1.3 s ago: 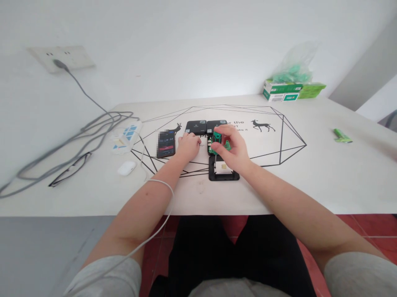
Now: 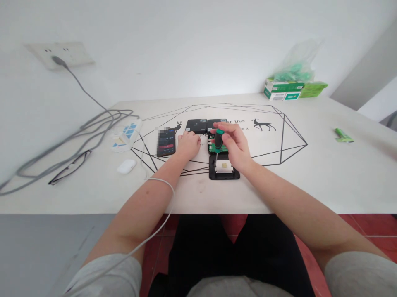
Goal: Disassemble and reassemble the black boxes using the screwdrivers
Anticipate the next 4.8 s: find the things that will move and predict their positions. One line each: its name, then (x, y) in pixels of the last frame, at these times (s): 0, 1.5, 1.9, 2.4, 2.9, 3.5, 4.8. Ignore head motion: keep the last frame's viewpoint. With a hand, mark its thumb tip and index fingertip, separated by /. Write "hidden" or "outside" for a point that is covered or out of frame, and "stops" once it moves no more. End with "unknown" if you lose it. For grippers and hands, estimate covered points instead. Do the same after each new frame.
green and black screwdriver: (218, 142) (218, 143) (223, 142) (234, 126) (239, 123) (237, 123) (235, 137)
left hand: (199, 140)/(200, 143) (200, 141)/(200, 143) (199, 140)/(199, 143) (210, 134)/(209, 143) (217, 139)/(213, 145) (216, 138)/(213, 143) (220, 156)/(219, 151)
right hand: (222, 136)/(218, 130) (211, 142)/(214, 133) (211, 143)/(217, 131) (234, 124)/(242, 111) (243, 121)/(255, 106) (237, 129)/(249, 111) (232, 134)/(231, 123)

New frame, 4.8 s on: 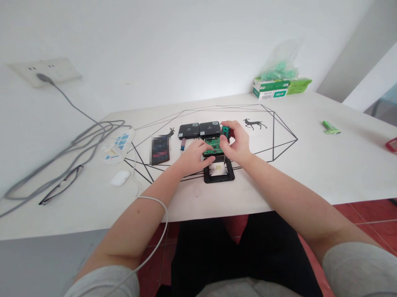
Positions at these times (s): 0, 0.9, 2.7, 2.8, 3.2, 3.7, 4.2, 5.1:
left hand: (213, 159)/(213, 153) (216, 166)/(211, 167) (202, 147)/(199, 155) stops
right hand: (222, 136)/(220, 125) (221, 136)/(218, 129) (214, 136)/(218, 128) (214, 136)/(221, 127) (226, 132)/(218, 127) (224, 133)/(219, 128) (217, 134)/(224, 125) (224, 131)/(220, 128)

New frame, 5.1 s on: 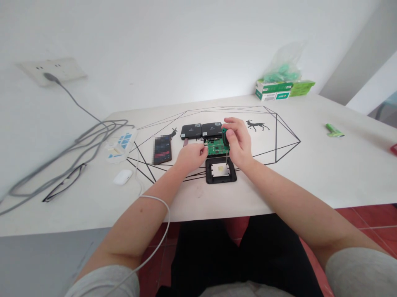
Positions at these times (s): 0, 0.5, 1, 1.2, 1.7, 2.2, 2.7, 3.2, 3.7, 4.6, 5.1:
green and black screwdriver: (226, 141) (231, 138) (227, 139) (231, 138) (225, 140) (230, 138) (226, 139) (225, 138) (229, 130) (213, 139) (217, 136)
left hand: (205, 149)/(202, 157) (206, 149)/(201, 158) (219, 178)/(218, 170) (218, 178)/(217, 171) (218, 176)/(216, 171) (218, 176)/(216, 171) (219, 176)/(216, 171) (218, 176)/(216, 171) (213, 166)/(211, 163) (189, 146)/(191, 148) (196, 150)/(194, 146)
right hand: (227, 132)/(223, 129) (218, 134)/(226, 129) (221, 134)/(224, 130) (219, 133)/(228, 129) (223, 133)/(223, 131) (219, 134)/(227, 133) (219, 135)/(223, 132) (217, 139)/(224, 128) (228, 126)/(232, 119) (212, 143)/(212, 137) (215, 135)/(219, 131)

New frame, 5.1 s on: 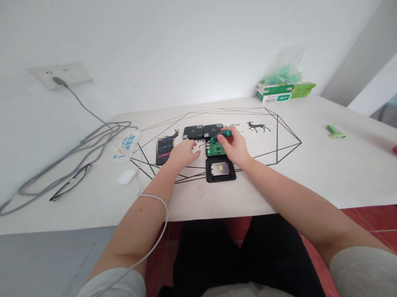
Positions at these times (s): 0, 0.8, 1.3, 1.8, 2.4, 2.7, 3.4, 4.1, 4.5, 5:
green and black screwdriver: (218, 137) (220, 136) (224, 134) (230, 129) (223, 140) (225, 141) (227, 142) (227, 143) (228, 143) (225, 142)
left hand: (198, 151)/(196, 147) (199, 145)/(200, 147) (201, 144)/(202, 147) (216, 154)/(214, 153) (212, 154)/(210, 157) (211, 154)/(209, 159) stops
right hand: (217, 136)/(221, 132) (221, 132)/(224, 131) (226, 125)/(234, 126) (230, 124)/(235, 113) (218, 144)/(218, 131) (219, 144)/(220, 133) (219, 146)/(222, 135) (227, 136)/(220, 133) (219, 142)/(222, 137) (218, 140)/(219, 134)

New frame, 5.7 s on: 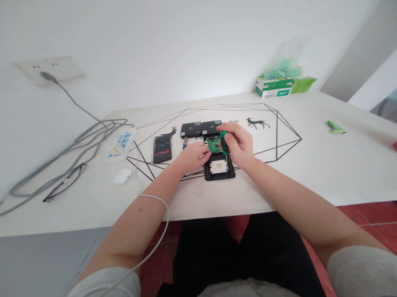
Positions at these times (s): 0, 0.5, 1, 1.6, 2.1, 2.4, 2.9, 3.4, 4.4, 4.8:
right hand: (227, 134)/(218, 132) (217, 139)/(224, 133) (221, 136)/(226, 134) (221, 138)/(215, 132) (212, 141)/(223, 130) (226, 133)/(218, 131) (218, 139)/(222, 133) (217, 135)/(225, 134) (223, 136)/(216, 134) (219, 137)/(219, 133)

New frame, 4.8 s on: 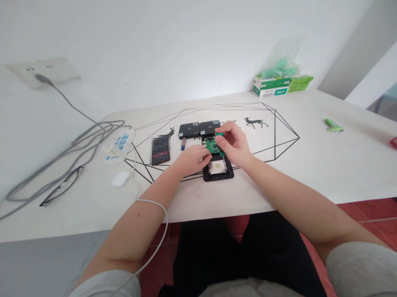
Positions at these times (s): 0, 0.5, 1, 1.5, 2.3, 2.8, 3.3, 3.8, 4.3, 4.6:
green and black screwdriver: (221, 143) (228, 137) (240, 134) stops
black box cover with metal plate and label: (218, 167) (218, 168) (218, 167) (197, 135) (197, 136) (206, 141) (214, 142) (215, 148) stops
black box base with green circuit board: (215, 146) (215, 146) (215, 146) (215, 146) (215, 153) (216, 154) (216, 154) (216, 158) stops
left hand: (210, 157)/(208, 162) (218, 174)/(221, 167) (218, 175)/(220, 161) (191, 132)/(197, 133) (195, 140)/(186, 130) (207, 150)/(195, 130) (200, 149)/(201, 134) (199, 148)/(198, 142) (200, 149)/(199, 144) (202, 148)/(200, 145)
right hand: (217, 137)/(217, 134) (215, 136)/(225, 132) (235, 124)/(239, 123) (237, 133)/(242, 128) (215, 146)/(223, 152) (213, 155)/(210, 135) (219, 152)/(216, 132) (221, 158)/(215, 139) (221, 160)/(215, 141) (221, 162)/(216, 142)

